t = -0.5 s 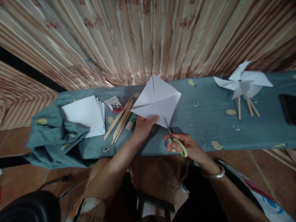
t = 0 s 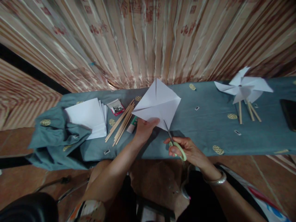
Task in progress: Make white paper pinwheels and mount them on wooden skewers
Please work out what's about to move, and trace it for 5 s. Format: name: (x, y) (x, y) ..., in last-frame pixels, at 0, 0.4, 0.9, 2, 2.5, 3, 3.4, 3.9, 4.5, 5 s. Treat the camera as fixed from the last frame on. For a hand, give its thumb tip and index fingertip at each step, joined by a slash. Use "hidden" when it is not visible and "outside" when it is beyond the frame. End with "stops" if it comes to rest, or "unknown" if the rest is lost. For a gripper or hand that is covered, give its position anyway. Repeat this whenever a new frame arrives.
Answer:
white paper square with diagonal slits: (157, 105) (157, 104) (160, 107) (162, 110) (165, 112) (165, 113) (165, 113) (165, 114) (158, 111) (171, 127)
green-handled scissors: (171, 138) (171, 138) (172, 137) (172, 136) (173, 136) (174, 137) (174, 137) (174, 138) (173, 143) (214, 124)
left hand: (160, 119)/(157, 114) (160, 119)/(157, 116) (163, 122)/(159, 119) (166, 125)/(161, 120) (168, 127)/(164, 122) (168, 128)/(163, 123) (168, 129)/(163, 124) (168, 131)/(164, 125) (161, 126)/(157, 119) (168, 141)/(166, 131)
right hand: (167, 149)/(165, 146) (167, 148)/(165, 146) (167, 148)/(165, 144) (167, 146)/(166, 143) (168, 145)/(166, 143) (169, 145)/(167, 146) (168, 147)/(167, 145) (168, 147)/(168, 147) (172, 160)/(170, 154) (198, 134)/(199, 127)

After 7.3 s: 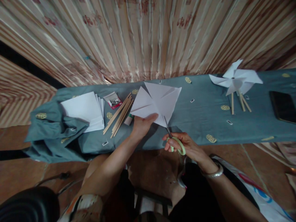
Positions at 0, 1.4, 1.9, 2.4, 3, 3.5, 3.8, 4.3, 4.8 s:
white paper square with diagonal slits: (156, 104) (154, 103) (158, 106) (158, 106) (162, 110) (161, 109) (162, 110) (164, 111) (163, 112)
left hand: (159, 113)/(152, 105) (157, 113)/(152, 110) (160, 118)/(156, 113) (160, 117)/(155, 113) (163, 121)/(159, 116) (163, 121)/(160, 114) (163, 121)/(159, 115) (164, 123)/(160, 118) (164, 123)/(160, 118)
right hand: (165, 140)/(162, 143) (164, 145)/(164, 143) (165, 143)/(165, 142) (164, 143)/(165, 142) (166, 142)/(165, 141) (165, 141)/(165, 142) (166, 141)/(165, 142) (166, 141)/(169, 145) (165, 142)/(167, 144)

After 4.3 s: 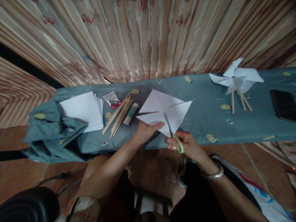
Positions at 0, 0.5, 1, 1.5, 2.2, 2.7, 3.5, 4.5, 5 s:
green-handled scissors: (172, 133) (172, 132) (171, 132) (171, 133) (206, 121) (202, 118) (200, 120) stops
left hand: (164, 123)/(159, 117) (164, 123)/(159, 118) (163, 122)/(159, 113) (163, 121)/(159, 114) (167, 125)/(163, 120) (158, 119)/(159, 107) (164, 131)/(167, 123) (154, 131)/(155, 119) (148, 132)/(147, 123)
right hand: (165, 141)/(169, 145) (165, 142)/(167, 143) (165, 142)/(166, 142) (165, 142)/(165, 142) (197, 128)/(206, 121) (204, 125)/(211, 118) (176, 124)/(169, 116) (173, 121)/(171, 112) (172, 121)/(171, 113)

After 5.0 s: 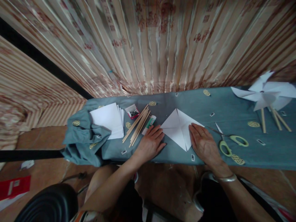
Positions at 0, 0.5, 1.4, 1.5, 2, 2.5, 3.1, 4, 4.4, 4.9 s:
green and white glue stick: (149, 125) (149, 125) (149, 125) (149, 125) (151, 124) (171, 138) (189, 139) (200, 127) (199, 123) (192, 124)
white glue stick cap: (145, 131) (145, 131) (145, 131) (145, 131) (152, 136) (161, 142) (167, 143) (155, 134) (151, 131) (151, 131)
left hand: (166, 144)/(165, 135) (143, 126)/(145, 125) (135, 126)/(137, 124) (137, 126)/(138, 125) (151, 132)/(148, 125) (168, 143)/(170, 136) (175, 146)/(173, 137) (165, 134)/(163, 125) (185, 150)/(187, 136) (185, 151)/(186, 137)
right hand: (191, 134)/(189, 126) (190, 134)/(189, 126) (190, 134)/(188, 126) (190, 134)/(188, 126) (190, 134)/(188, 126) (180, 144)/(176, 137) (189, 139)/(186, 137) (202, 123)/(198, 127) (193, 124)/(193, 124) (186, 127)/(189, 122)

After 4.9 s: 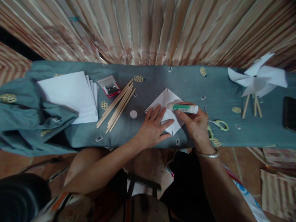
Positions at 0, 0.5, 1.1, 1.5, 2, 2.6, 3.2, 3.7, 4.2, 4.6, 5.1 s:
green and white glue stick: (183, 108) (180, 110) (181, 113) (182, 114) (180, 112) (178, 110) (178, 107) (180, 106) (181, 106) (180, 105) (178, 110)
right hand: (175, 111)/(180, 105) (173, 114)/(176, 106) (176, 116)/(176, 108) (175, 117)/(176, 110) (174, 116)/(174, 110) (172, 114)/(173, 109) (171, 111)/(173, 107) (173, 110)/(176, 107) (174, 111)/(176, 108) (173, 110)/(175, 108) (172, 114)/(173, 109)

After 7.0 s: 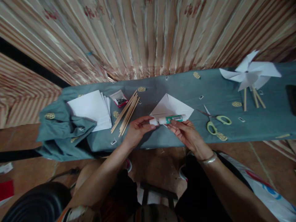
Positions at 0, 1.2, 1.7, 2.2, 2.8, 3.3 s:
green and white glue stick: (173, 120) (168, 124) (149, 116) (140, 114) stops
white glue stick cap: (153, 122) (155, 126) (138, 121) (135, 121) (132, 121) (132, 121)
left hand: (157, 127)/(154, 119) (159, 131)/(157, 123) (145, 122)/(143, 117) (147, 123)/(144, 114) (170, 129)/(171, 126) (170, 123)/(169, 123)
right hand: (172, 121)/(172, 119) (165, 126)/(166, 123) (166, 126)/(166, 120) (187, 122)/(185, 117) (186, 127)/(176, 122) (177, 122)/(176, 120)

